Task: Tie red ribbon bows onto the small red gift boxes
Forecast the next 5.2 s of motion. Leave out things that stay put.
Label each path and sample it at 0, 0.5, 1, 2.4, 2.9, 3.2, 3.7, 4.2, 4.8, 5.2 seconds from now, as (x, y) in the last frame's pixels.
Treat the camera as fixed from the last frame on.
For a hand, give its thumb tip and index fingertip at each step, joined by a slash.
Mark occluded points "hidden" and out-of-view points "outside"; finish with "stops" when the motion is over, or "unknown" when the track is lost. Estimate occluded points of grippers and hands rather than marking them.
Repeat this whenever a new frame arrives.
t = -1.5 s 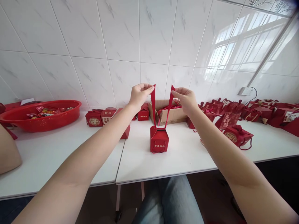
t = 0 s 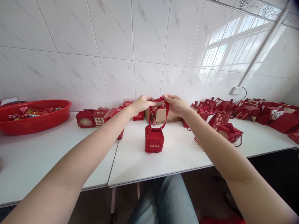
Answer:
red satin ribbon: (159, 101) (157, 107) (160, 106) (153, 126) (155, 130) (155, 131) (154, 132) (155, 132) (157, 131) (157, 127)
left hand: (159, 104)/(158, 106) (157, 108)/(159, 105) (161, 109)/(163, 103) (121, 120)/(121, 119) (117, 130)/(117, 130) (118, 132)/(117, 132) (115, 132)/(115, 132) (138, 130)/(137, 130) (153, 137)/(146, 134) (153, 137)/(145, 134)
right hand: (163, 95)/(162, 102) (163, 105)/(159, 109) (163, 105)/(159, 107) (187, 121)/(187, 129) (192, 130)/(192, 138) (193, 133)/(193, 140) (195, 135)/(195, 142) (178, 130)/(181, 123) (160, 127)/(166, 133) (163, 120)/(161, 123)

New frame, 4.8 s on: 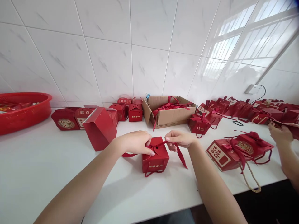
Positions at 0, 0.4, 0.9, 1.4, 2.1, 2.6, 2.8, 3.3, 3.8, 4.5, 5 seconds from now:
red satin ribbon: (160, 144) (161, 138) (163, 132) (162, 128) (160, 137) (158, 140) (158, 140) (158, 142) (160, 144) stops
left hand: (154, 154)/(144, 148) (153, 153)/(142, 149) (159, 131)/(158, 135) (157, 128)/(149, 135) (157, 129)/(156, 134) (159, 136)/(156, 137) (159, 133)/(154, 134) (147, 144)/(142, 145) (152, 144)/(146, 135) (151, 150)/(144, 152) (145, 151)/(142, 152)
right hand: (165, 139)/(173, 147) (169, 128)/(166, 132) (166, 132)/(164, 137) (168, 133)/(170, 141) (158, 138)/(154, 140) (156, 139)/(156, 143) (158, 139)/(155, 141) (158, 142)/(157, 146) (159, 143)/(157, 146) (159, 142)/(156, 144) (159, 145)/(159, 150)

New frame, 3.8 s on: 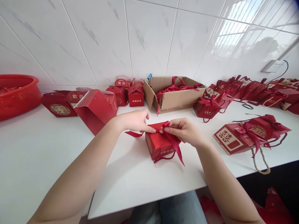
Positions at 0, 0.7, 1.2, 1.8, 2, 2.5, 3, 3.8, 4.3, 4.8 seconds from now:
red satin ribbon: (166, 129) (166, 129) (165, 131) (164, 129) (163, 126) (162, 125) (161, 125) (161, 128) stops
left hand: (157, 130)/(149, 120) (156, 137)/(148, 139) (149, 138)/(145, 139) (145, 135)/(147, 129) (159, 125)/(163, 118) (162, 107)/(165, 104) (163, 126)/(161, 130) (160, 129)/(160, 131) (155, 131)/(156, 133) (153, 131)/(156, 133)
right hand: (164, 129)/(162, 132) (165, 127)/(161, 130) (165, 131)/(165, 136) (165, 129)/(162, 131) (165, 131)/(161, 134) (160, 128)/(162, 138) (161, 128)/(163, 138) (162, 128)/(162, 128) (162, 132)/(159, 131) (160, 131)/(157, 135)

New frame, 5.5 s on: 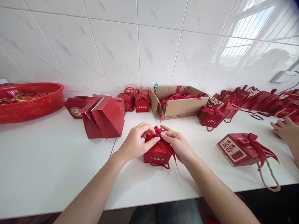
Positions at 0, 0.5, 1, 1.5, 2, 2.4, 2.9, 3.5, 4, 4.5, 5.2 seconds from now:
red satin ribbon: (158, 132) (161, 135) (160, 138) (161, 138) (157, 138) (157, 137) (155, 139) (154, 142) stops
left hand: (158, 138)/(154, 137) (159, 137)/(158, 139) (156, 136)/(159, 137) (154, 138)/(158, 138) (151, 137)/(156, 138) (152, 137)/(158, 135) (151, 137)/(156, 133) (150, 134)/(155, 130) (150, 136)/(154, 137) (155, 139)/(155, 134) (158, 139)/(150, 137)
right hand: (160, 133)/(158, 139) (163, 143)/(159, 137) (173, 143)/(173, 138) (179, 146)/(173, 144) (168, 129)/(166, 130) (161, 134)/(161, 129) (164, 139)/(156, 138) (168, 144)/(152, 146) stops

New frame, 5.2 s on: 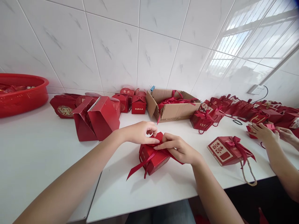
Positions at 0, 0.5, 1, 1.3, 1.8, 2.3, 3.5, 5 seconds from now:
red satin ribbon: (156, 146) (157, 143) (159, 143) (162, 145) (161, 145) (159, 145) (161, 146) (156, 145)
left hand: (159, 142)/(150, 140) (159, 139)/(150, 136) (164, 143)/(148, 137) (165, 146)/(148, 138) (164, 145)/(148, 139) (161, 139)/(147, 140) (165, 148)/(148, 140) (164, 123)/(156, 134)
right hand: (167, 146)/(154, 151) (166, 146)/(155, 142) (166, 142)/(165, 137) (169, 140)/(170, 134) (172, 132)/(171, 132) (171, 153)/(173, 146) (164, 138)/(175, 146) (158, 145)/(173, 142)

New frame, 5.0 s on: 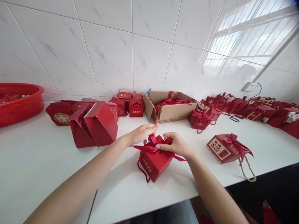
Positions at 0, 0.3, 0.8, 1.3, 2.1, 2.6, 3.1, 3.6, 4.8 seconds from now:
small red gift box: (156, 161) (156, 161) (155, 159) (155, 158) (156, 152) (157, 152) (157, 145) (156, 144) (147, 141)
red satin ribbon: (154, 147) (153, 148) (154, 145) (160, 142) (156, 140) (158, 140) (158, 135) (157, 134) (147, 139)
left hand: (161, 125)/(154, 137) (162, 128)/(155, 136) (161, 126)/(154, 136) (161, 144)/(153, 141) (158, 130)/(153, 120) (147, 137)/(146, 127) (141, 143)/(143, 144) (141, 153)/(147, 150) (126, 132)/(134, 123)
right hand: (156, 147)/(171, 144) (155, 149)/(167, 148) (156, 143)/(170, 144) (165, 129)/(171, 143) (167, 126)/(169, 136) (173, 160)/(159, 130) (163, 152)/(159, 125) (162, 150)/(158, 125) (152, 155)/(154, 130)

